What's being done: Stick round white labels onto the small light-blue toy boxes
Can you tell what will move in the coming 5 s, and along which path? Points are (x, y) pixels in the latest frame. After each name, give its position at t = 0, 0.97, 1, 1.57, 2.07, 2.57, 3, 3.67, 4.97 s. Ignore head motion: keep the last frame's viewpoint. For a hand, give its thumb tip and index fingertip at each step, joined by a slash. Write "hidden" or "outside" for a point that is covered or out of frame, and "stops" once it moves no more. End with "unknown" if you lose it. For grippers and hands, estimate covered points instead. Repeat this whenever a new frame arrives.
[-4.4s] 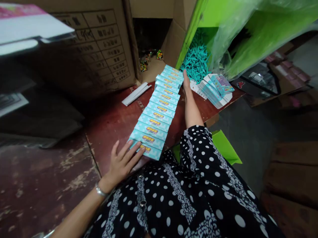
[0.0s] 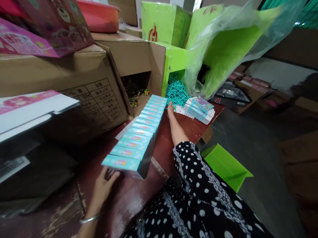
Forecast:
white sheet of round labels: (184, 111) (184, 111) (184, 111) (184, 111) (182, 132) (179, 132) (194, 112) (147, 211) outside
left hand: (119, 173)/(115, 166) (111, 185)/(108, 179) (111, 185)/(108, 179) unknown
right hand: (169, 99)/(167, 102) (180, 119)/(181, 118) (182, 120)/(183, 119) (183, 120)/(187, 117) (172, 147)/(176, 139) (182, 137)/(185, 135) (201, 117)/(201, 115) (169, 191)/(169, 169) (159, 187)/(153, 157)

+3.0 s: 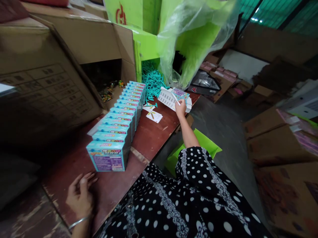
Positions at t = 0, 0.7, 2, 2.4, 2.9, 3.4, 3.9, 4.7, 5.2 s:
white sheet of round labels: (168, 99) (114, 181) (108, 200) (69, 183) (79, 190) (80, 196) (97, 191) (97, 204) (87, 197)
left hand: (87, 177)/(84, 175) (89, 177)/(67, 167) (78, 199)/(67, 172) (74, 174)/(74, 168) (54, 197)/(9, 193) (72, 200)/(58, 189) (89, 193)/(85, 191) (109, 185)/(106, 191) (101, 184)/(98, 188)
right hand: (177, 104)/(177, 102) (139, 166)/(141, 150) (127, 163)/(122, 141) (120, 154)/(112, 144) (124, 166)/(128, 148) (124, 169)/(123, 158) (124, 163)/(123, 164) (113, 174)/(124, 170) (108, 174)/(119, 165)

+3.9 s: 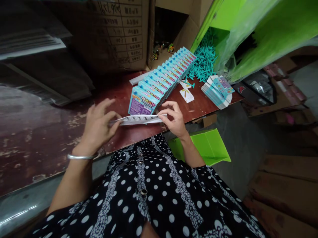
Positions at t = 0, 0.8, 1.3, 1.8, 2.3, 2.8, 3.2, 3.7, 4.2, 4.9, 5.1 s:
white sheet of round labels: (140, 120) (141, 128) (137, 122) (130, 122) (124, 125) (119, 121) (118, 120) (120, 120) (122, 119) (126, 120) (126, 115)
left hand: (126, 121)/(123, 119) (142, 124)/(137, 128) (137, 119)/(132, 122) (131, 117)/(127, 122) (128, 119)/(124, 124) (123, 115)/(118, 121) (122, 114)/(118, 120) (123, 113)/(118, 120) (125, 112)/(121, 118) (131, 112)/(127, 118) (130, 110)/(126, 116)
right hand: (159, 115)/(157, 116) (150, 117)/(155, 120) (147, 114)/(153, 114) (143, 111)/(150, 116) (141, 114)/(144, 117) (134, 109)/(138, 112) (133, 110)/(137, 114) (143, 93)/(145, 97) (144, 96)/(144, 94) (136, 109)/(138, 113) (137, 100)/(140, 104)

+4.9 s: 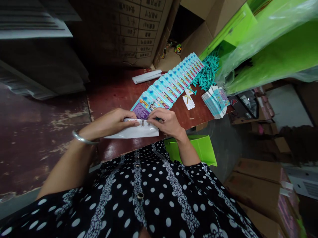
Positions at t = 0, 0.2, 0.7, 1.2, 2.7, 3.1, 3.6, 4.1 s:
white sheet of round labels: (134, 130) (135, 126) (136, 126) (139, 125) (146, 126) (144, 125) (146, 118) (146, 110)
left hand: (141, 123)/(133, 127) (141, 120)/(132, 124) (142, 120)/(134, 124) (146, 120)/(138, 124) (152, 119)/(147, 123) (151, 117)/(147, 119) (152, 112)/(146, 117) (151, 103)/(148, 109)
right hand: (146, 120)/(148, 123) (152, 112)/(153, 116) (161, 94)/(161, 98) (153, 107)/(153, 107) (150, 114)/(153, 116) (151, 115)/(151, 119) (173, 83)/(173, 87) (171, 88)/(174, 81)

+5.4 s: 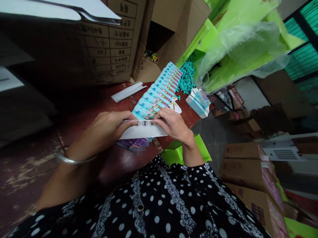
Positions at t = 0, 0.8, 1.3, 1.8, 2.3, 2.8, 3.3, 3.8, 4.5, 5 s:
left hand: (137, 121)/(134, 126) (137, 121)/(134, 126) (137, 122)/(134, 127) (140, 123)/(137, 126) (138, 122)/(135, 124) (137, 118)/(134, 125) (136, 117)/(131, 125) (138, 118)/(134, 125) (136, 119)/(139, 106) (135, 115)/(136, 106)
right hand: (150, 120)/(155, 124) (169, 95)/(168, 99) (158, 96)/(160, 97) (152, 116)/(151, 114) (141, 123)/(148, 124) (141, 119)/(143, 121) (164, 87)/(165, 91) (162, 92)/(163, 92) (137, 116)/(138, 119) (169, 83)/(168, 87)

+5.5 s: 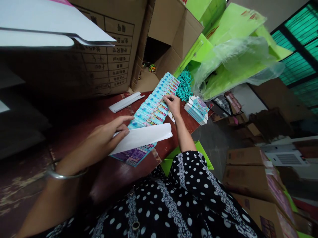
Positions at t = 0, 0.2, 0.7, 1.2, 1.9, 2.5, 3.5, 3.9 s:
white sheet of round labels: (140, 137) (139, 137) (140, 136) (153, 122) (127, 150) (110, 122) (140, 123) (144, 129)
left hand: (132, 128)/(133, 120) (131, 128)/(133, 119) (131, 130)/(133, 119) (130, 126)/(131, 116) (130, 134)/(121, 112) (94, 112)/(68, 100) (123, 127)/(119, 124) (121, 126)/(119, 126)
right hand: (163, 97)/(164, 99) (162, 99)/(164, 98) (163, 100)/(162, 98) (186, 124)/(173, 123) (146, 118)/(145, 96) (138, 186)/(132, 163) (173, 134)/(173, 131) (174, 131)/(173, 130)

